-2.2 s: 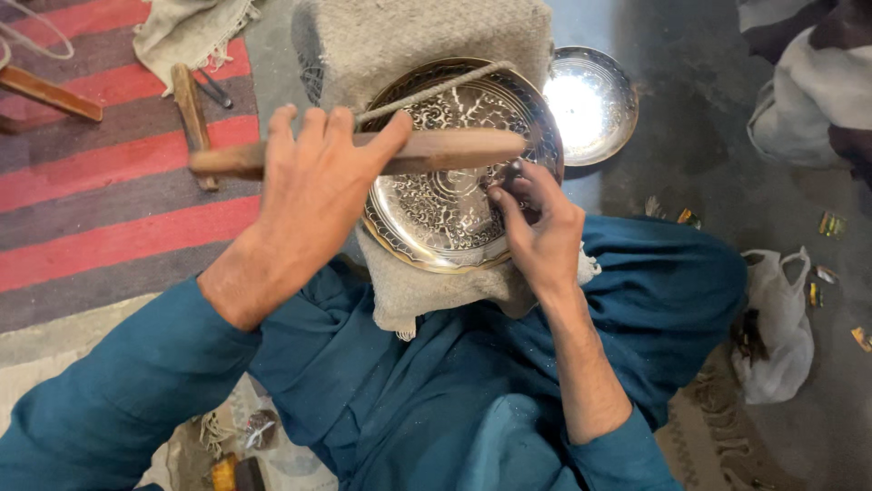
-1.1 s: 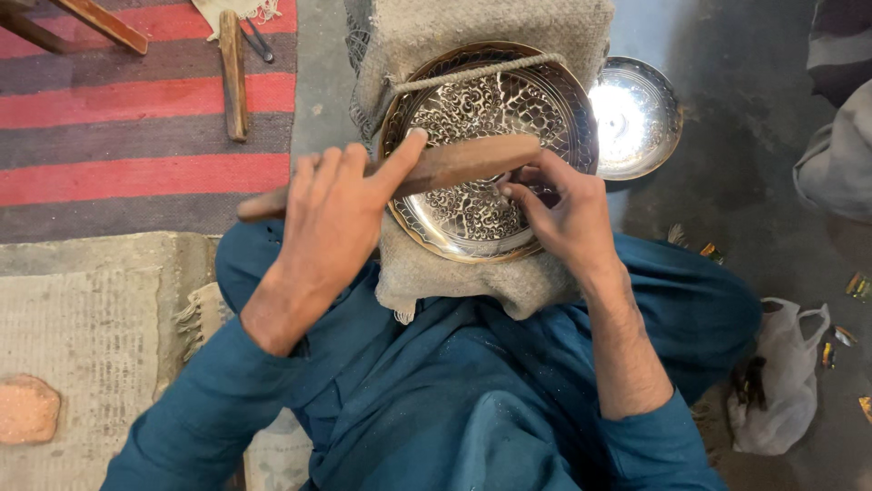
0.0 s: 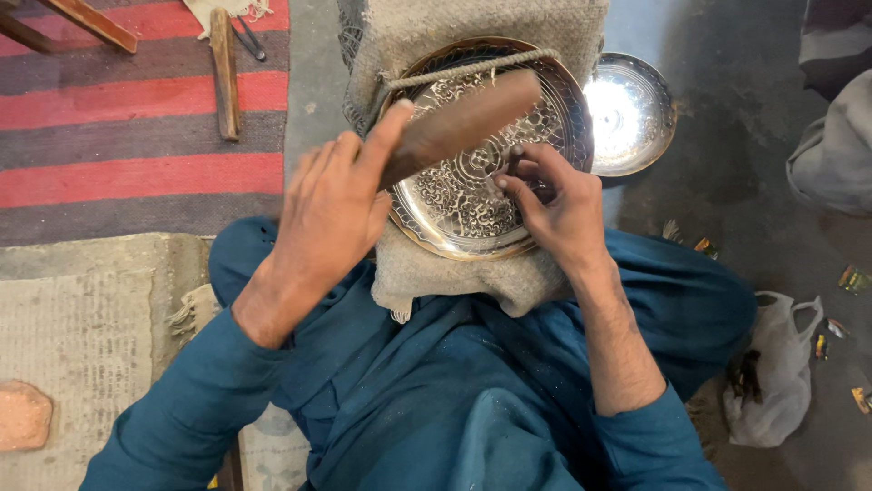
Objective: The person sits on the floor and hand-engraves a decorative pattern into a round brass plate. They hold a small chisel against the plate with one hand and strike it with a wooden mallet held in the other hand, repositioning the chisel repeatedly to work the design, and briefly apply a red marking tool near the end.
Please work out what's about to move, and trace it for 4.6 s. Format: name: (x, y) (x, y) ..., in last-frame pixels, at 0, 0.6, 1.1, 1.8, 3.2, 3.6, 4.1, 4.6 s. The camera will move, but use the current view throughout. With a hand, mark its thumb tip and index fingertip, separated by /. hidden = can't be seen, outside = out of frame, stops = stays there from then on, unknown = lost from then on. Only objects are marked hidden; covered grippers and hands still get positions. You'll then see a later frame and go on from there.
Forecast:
wooden mallet stick: (416, 147) (410, 138) (376, 159) (376, 169) (386, 175) (381, 194) (380, 185) (384, 163)
small metal chisel: (511, 164) (510, 160) (506, 166) (498, 158) (489, 164) stops
left hand: (366, 179)/(409, 111) (363, 175)/(403, 115) (362, 168)/(401, 107) (357, 220)/(352, 147) (370, 223)/(358, 148) (361, 208)/(375, 144) (367, 209)/(368, 146) (368, 214)/(378, 151)
right hand: (503, 180)/(514, 151) (503, 179)/(512, 148) (505, 181)/(510, 150) (493, 180)/(489, 150) stops

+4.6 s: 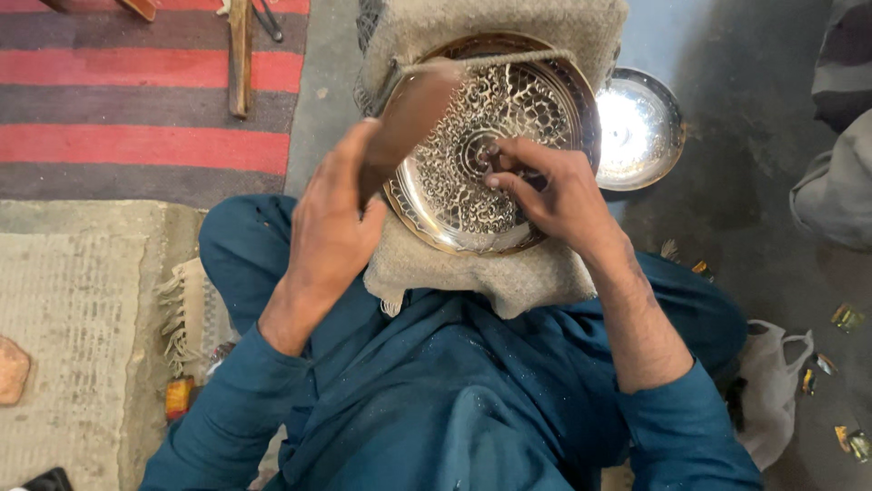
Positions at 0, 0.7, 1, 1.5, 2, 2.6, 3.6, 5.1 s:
wooden mallet stick: (388, 145) (384, 144) (435, 131) (454, 72) (331, 100) (362, 220) (321, 225) (305, 295)
small metal chisel: (493, 158) (532, 143) (533, 153) (535, 153) (530, 158) (464, 161) (455, 188) hidden
left hand: (368, 196)/(384, 131) (359, 202)/(355, 127) (381, 192)/(400, 118) (403, 152)/(437, 52) (377, 115)/(421, 62) (377, 275)/(356, 220) (354, 255)/(335, 198) (382, 122)/(376, 111)
right hand: (491, 181)/(495, 149) (518, 165)/(529, 142) (518, 165)/(536, 142) (517, 165)/(534, 145) (531, 157)/(544, 143) (476, 186)/(459, 154) (475, 201)/(449, 187) (581, 52)/(568, 71)

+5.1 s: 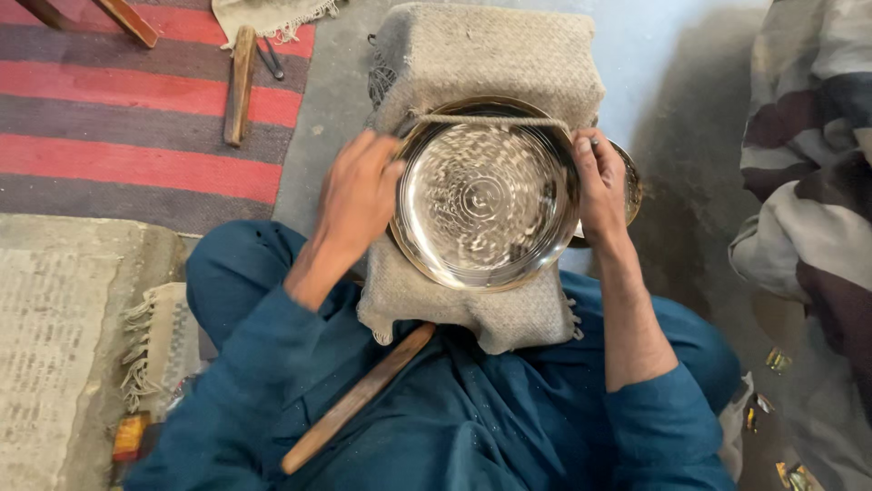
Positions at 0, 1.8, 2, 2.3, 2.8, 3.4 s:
wooden mallet stick: (360, 397) (360, 397) (360, 397) (387, 369) (316, 372) (359, 229)
small metal chisel: hidden hidden (673, 76) (579, 209) (500, 200) (479, 203)

